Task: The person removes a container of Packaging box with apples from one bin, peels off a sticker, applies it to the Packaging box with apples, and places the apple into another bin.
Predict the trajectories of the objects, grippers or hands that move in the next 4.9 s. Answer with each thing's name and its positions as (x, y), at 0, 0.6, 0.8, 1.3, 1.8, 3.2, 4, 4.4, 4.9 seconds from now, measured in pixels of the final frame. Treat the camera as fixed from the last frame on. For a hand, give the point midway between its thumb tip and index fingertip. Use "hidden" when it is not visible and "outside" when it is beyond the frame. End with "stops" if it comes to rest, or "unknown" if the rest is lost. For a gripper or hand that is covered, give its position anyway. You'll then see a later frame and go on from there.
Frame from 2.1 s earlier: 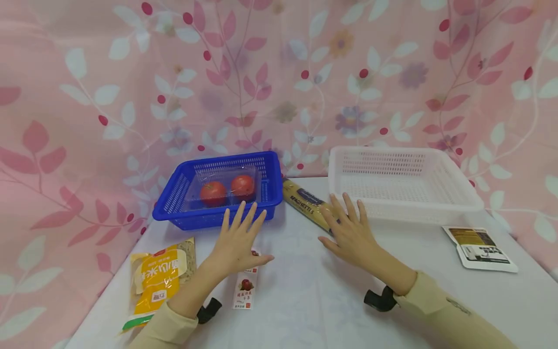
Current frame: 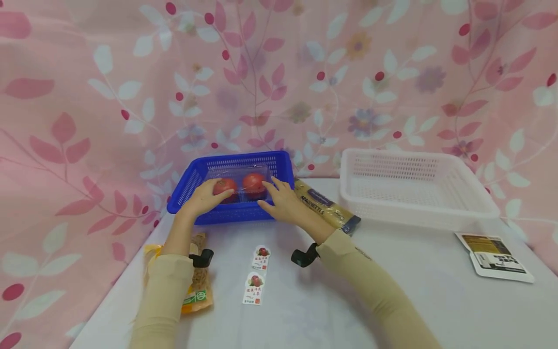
clear plastic box with two red fruits: (239, 185) (239, 185) (238, 186) (239, 184) (240, 184) (239, 178) (242, 170) (247, 166) (262, 164)
left hand: (224, 185) (212, 181) (210, 182) unknown
right hand: (258, 192) (253, 185) (254, 185) (252, 183) (252, 185) (251, 179) (254, 168) (262, 163) (277, 160)

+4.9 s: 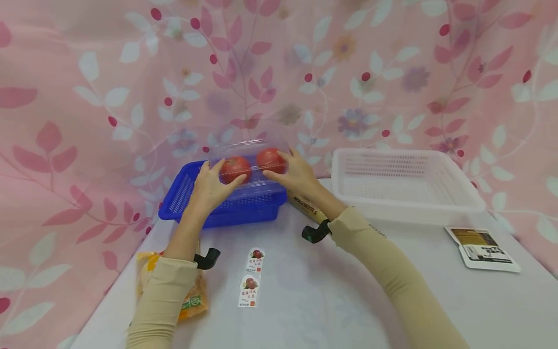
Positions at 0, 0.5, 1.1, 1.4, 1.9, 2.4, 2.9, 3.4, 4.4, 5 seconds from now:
clear plastic box with two red fruits: (253, 167) (269, 170) (287, 181) (299, 191) (316, 210) (325, 234) (327, 251) stops
left hand: (231, 167) (247, 171) (263, 187) (274, 199) (289, 222) (298, 248) (301, 264) (298, 270) (276, 266) (255, 264)
right hand: (268, 161) (287, 167) (308, 185) (324, 198) (345, 223) (355, 250) (355, 266) (355, 272) (359, 268) (352, 263)

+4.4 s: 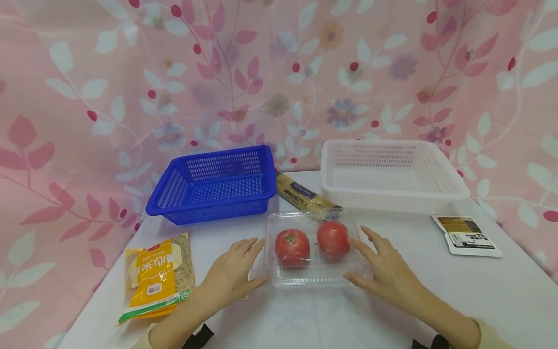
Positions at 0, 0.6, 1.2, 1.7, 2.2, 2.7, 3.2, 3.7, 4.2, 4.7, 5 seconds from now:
white sticker backing strip: (239, 274) (239, 274) (239, 274) (244, 272) (241, 266) (239, 234) (268, 240) (276, 257) (286, 264) (282, 263) (279, 260)
fruit label sticker: (245, 254) (245, 254) (245, 254) (248, 257) (246, 252) (242, 228) (275, 229) (292, 244) (294, 242) (303, 242) (303, 239)
left hand: (265, 260) (245, 258) (241, 270) (240, 278) (240, 266) (241, 241) (271, 247) (287, 264) (292, 271) (286, 279) (282, 278)
right hand: (346, 260) (338, 256) (326, 264) (315, 271) (309, 271) (302, 260) (287, 249) (296, 263) (310, 256) (316, 244) (317, 242)

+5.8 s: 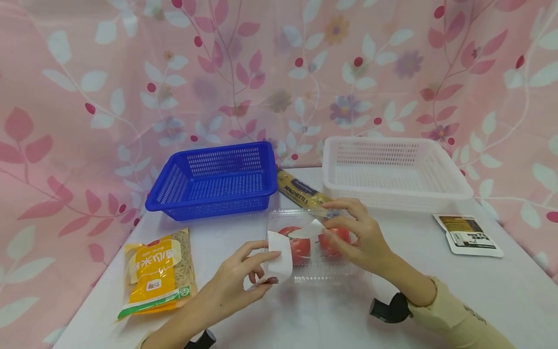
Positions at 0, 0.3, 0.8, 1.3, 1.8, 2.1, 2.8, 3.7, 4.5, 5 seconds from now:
white sticker backing strip: (278, 261) (270, 258) (263, 258) (249, 257) (238, 270) (237, 289) stops
fruit label sticker: (309, 230) (311, 224) (321, 213) (317, 216) (314, 228) (313, 228) (315, 231) stops
left hand: (274, 273) (262, 264) (249, 256) (239, 256) (229, 259) (239, 245) (308, 243) (314, 251) (305, 264) (297, 267)
right hand: (322, 233) (325, 229) (326, 218) (324, 222) (319, 233) (317, 236) (319, 241) (314, 247) (321, 258) (325, 260)

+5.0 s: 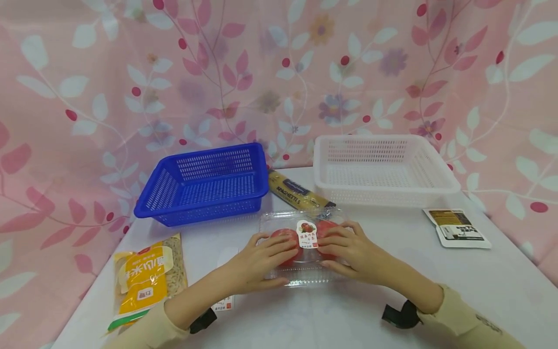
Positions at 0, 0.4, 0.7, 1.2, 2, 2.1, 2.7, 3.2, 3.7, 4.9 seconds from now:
clear plastic box with two red fruits: (304, 248) (304, 248) (304, 248) (307, 247) (308, 247) (310, 245) (317, 227) (327, 205) (341, 181) (366, 150)
fruit label sticker: (307, 234) (307, 234) (307, 234) (307, 232) (308, 232) (310, 230) (317, 213) (328, 189) (343, 166) (368, 138)
left hand: (291, 268) (273, 258) (266, 253) (276, 257) (280, 255) (283, 254) (291, 238) (299, 213) (315, 185) (345, 150)
right hand: (319, 260) (327, 251) (335, 245) (336, 254) (331, 253) (333, 251) (345, 233) (357, 208) (369, 182) (393, 145)

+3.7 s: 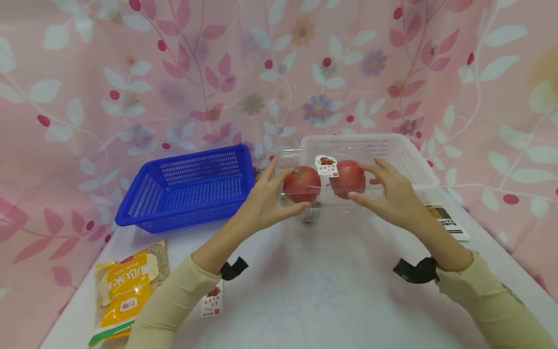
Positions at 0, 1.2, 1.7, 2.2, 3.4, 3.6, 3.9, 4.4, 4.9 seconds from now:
clear plastic box with two red fruits: (325, 181) (350, 150) (350, 156) (352, 166) (352, 172) stops
fruit label sticker: (327, 166) (351, 137) (352, 145) (353, 155) (352, 162) stops
left hand: (300, 186) (330, 150) (333, 158) (336, 168) (336, 174) (336, 174) (335, 173) (337, 172) (329, 168)
right hand: (353, 181) (375, 144) (373, 150) (373, 161) (370, 169) stops

